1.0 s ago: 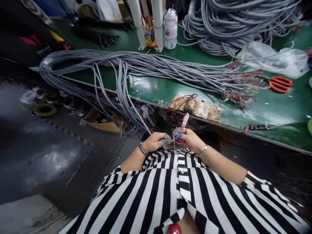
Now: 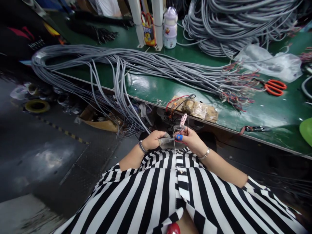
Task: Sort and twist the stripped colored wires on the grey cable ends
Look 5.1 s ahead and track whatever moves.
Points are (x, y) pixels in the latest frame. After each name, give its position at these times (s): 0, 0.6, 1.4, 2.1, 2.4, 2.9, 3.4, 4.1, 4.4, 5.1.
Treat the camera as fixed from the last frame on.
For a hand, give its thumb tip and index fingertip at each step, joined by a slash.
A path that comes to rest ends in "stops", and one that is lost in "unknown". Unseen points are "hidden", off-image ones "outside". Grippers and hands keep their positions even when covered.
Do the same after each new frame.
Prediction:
grey cable with stripped colored wires: (173, 138) (172, 140) (165, 138) (169, 140) (173, 148) (174, 141) (177, 125) (179, 128) (179, 129) (173, 143)
short thin black wire: (188, 127) (188, 132) (189, 133) (189, 139) (185, 136) hidden hidden (201, 114) (199, 118) (193, 129)
left hand: (170, 141)/(169, 143) (170, 142)/(170, 143) (162, 139)/(162, 141) (167, 141)/(163, 144) (170, 149)/(170, 150) (170, 142)/(171, 142) (174, 126)/(173, 127) (177, 129)/(176, 130) (177, 131)/(175, 132) (170, 144)/(169, 144)
right hand: (177, 137)/(178, 131) (178, 142)/(173, 132) (176, 139)/(175, 133) (173, 141)/(172, 132) (176, 145)/(174, 140) (196, 122)/(193, 126) (188, 114)/(185, 122) (187, 114)/(185, 122) (190, 114)/(187, 125) (181, 140)/(183, 143)

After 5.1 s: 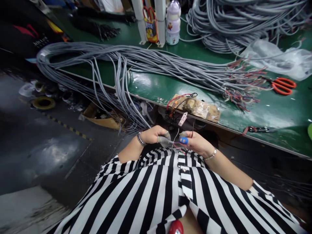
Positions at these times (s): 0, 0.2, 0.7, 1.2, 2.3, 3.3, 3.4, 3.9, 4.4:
grey cable with stripped colored wires: (173, 142) (174, 142) (174, 141) (175, 126) (172, 139) (157, 134) (157, 134) hidden hidden
grey cable with stripped colored wires: hidden hidden hidden hidden hidden hidden (192, 82) (207, 95) (175, 130)
short thin black wire: (193, 129) (187, 137) (198, 127) hidden hidden (236, 114) (237, 114) (237, 111) hidden
left hand: (170, 143)/(169, 143) (170, 143)/(170, 143) (170, 142)/(169, 142) (173, 127)/(172, 128) (169, 139)/(169, 141) (185, 88)/(190, 82) (190, 90)/(191, 84) (198, 97)/(194, 95) (175, 135)/(177, 136)
right hand: (181, 140)/(183, 143) (176, 149)/(178, 148) (183, 127)/(187, 133) (186, 118)/(184, 124) (192, 115)/(184, 124) (219, 109)/(213, 109) stops

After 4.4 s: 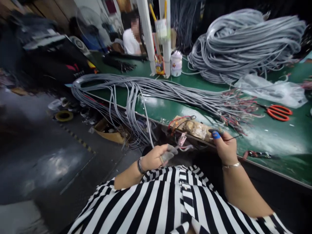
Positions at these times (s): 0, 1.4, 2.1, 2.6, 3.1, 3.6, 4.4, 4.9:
grey cable with stripped colored wires: (175, 149) (167, 160) (171, 150) (173, 151) (170, 149) (168, 151) (178, 147) (178, 151)
short thin black wire: hidden (182, 151) (191, 154) (191, 154) hidden hidden hidden hidden
left hand: (174, 154)/(176, 155) (166, 163)/(167, 166) (168, 152)/(169, 149) (169, 154)/(169, 152) (168, 150)/(168, 149) (166, 152)/(167, 149) (176, 148)/(176, 147) (177, 151)/(177, 151)

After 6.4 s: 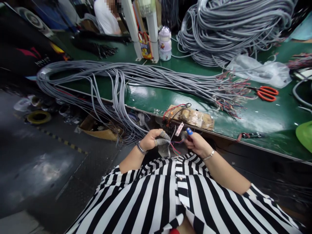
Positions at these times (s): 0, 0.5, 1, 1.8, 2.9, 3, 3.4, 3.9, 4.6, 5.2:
grey cable with stripped colored wires: (170, 142) (174, 136) (174, 144) (170, 148) (168, 145) (168, 148) (169, 156) (174, 139) (176, 138) (168, 157)
short thin black wire: hidden hidden hidden hidden (198, 149) (192, 152) hidden hidden hidden hidden
left hand: (168, 142)/(169, 141) (173, 137)/(173, 135) (173, 145)/(172, 144) (166, 149)/(167, 146) (163, 145)/(164, 149) (164, 147)/(164, 151) (164, 155)/(164, 158) (169, 140)/(171, 142) (172, 139)/(171, 141) (164, 156)/(165, 158)
right hand: (186, 130)/(184, 140) (183, 124)/(182, 132) (188, 123)/(184, 133) (178, 151)/(178, 144) (181, 147)/(177, 141) (176, 151)/(170, 142) (175, 154)/(175, 157) (187, 126)/(182, 134) (184, 123)/(182, 132) (187, 127)/(183, 134)

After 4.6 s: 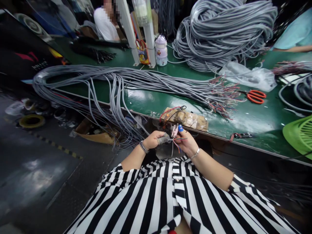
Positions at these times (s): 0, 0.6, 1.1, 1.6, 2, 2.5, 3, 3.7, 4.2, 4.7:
grey cable with stripped colored wires: (172, 140) (165, 158) (164, 145) (170, 139) (172, 140) (158, 152) (148, 149) (148, 149) hidden hidden
grey cable with stripped colored wires: hidden hidden hidden hidden hidden hidden hidden (172, 80) (207, 134) (157, 144)
short thin black wire: hidden hidden hidden hidden hidden hidden (213, 123) (215, 125) (209, 131) (202, 137)
left hand: (168, 140)/(167, 143) (161, 156)/(161, 160) (160, 147)/(161, 149) (167, 139)/(167, 142) (169, 141)/(169, 144) (156, 154)/(156, 154) (161, 111)/(163, 109) (176, 79)/(172, 82) (196, 140)/(195, 137) (152, 153)/(153, 153)
right hand: (179, 125)/(178, 134) (182, 128)/(179, 136) (182, 125)/(176, 132) (179, 124)/(179, 134) (181, 124)/(176, 133) (181, 129)/(177, 136) (200, 119)/(196, 120) (202, 119)/(197, 119) (201, 121)/(197, 119) (184, 135)/(181, 133)

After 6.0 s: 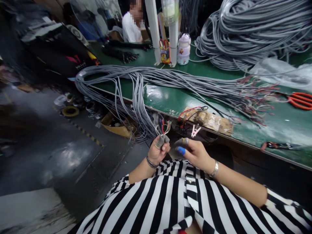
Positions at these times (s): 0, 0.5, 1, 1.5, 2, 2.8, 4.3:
grey cable with stripped colored wires: (162, 138) (165, 142) (173, 148) (171, 145) (170, 145) (172, 144) (173, 150)
left hand: (163, 136)/(167, 142) (163, 141)/(166, 148) (173, 153)/(173, 152) (171, 147)/(170, 147) (167, 144)/(167, 144) (172, 147)/(171, 145) (169, 149)/(172, 150)
right hand: (179, 150)/(176, 148) (169, 139)/(171, 135) (169, 140)/(171, 138) (178, 144)/(176, 139) (174, 144)/(175, 144) (181, 145)/(184, 135) (188, 145)/(186, 145)

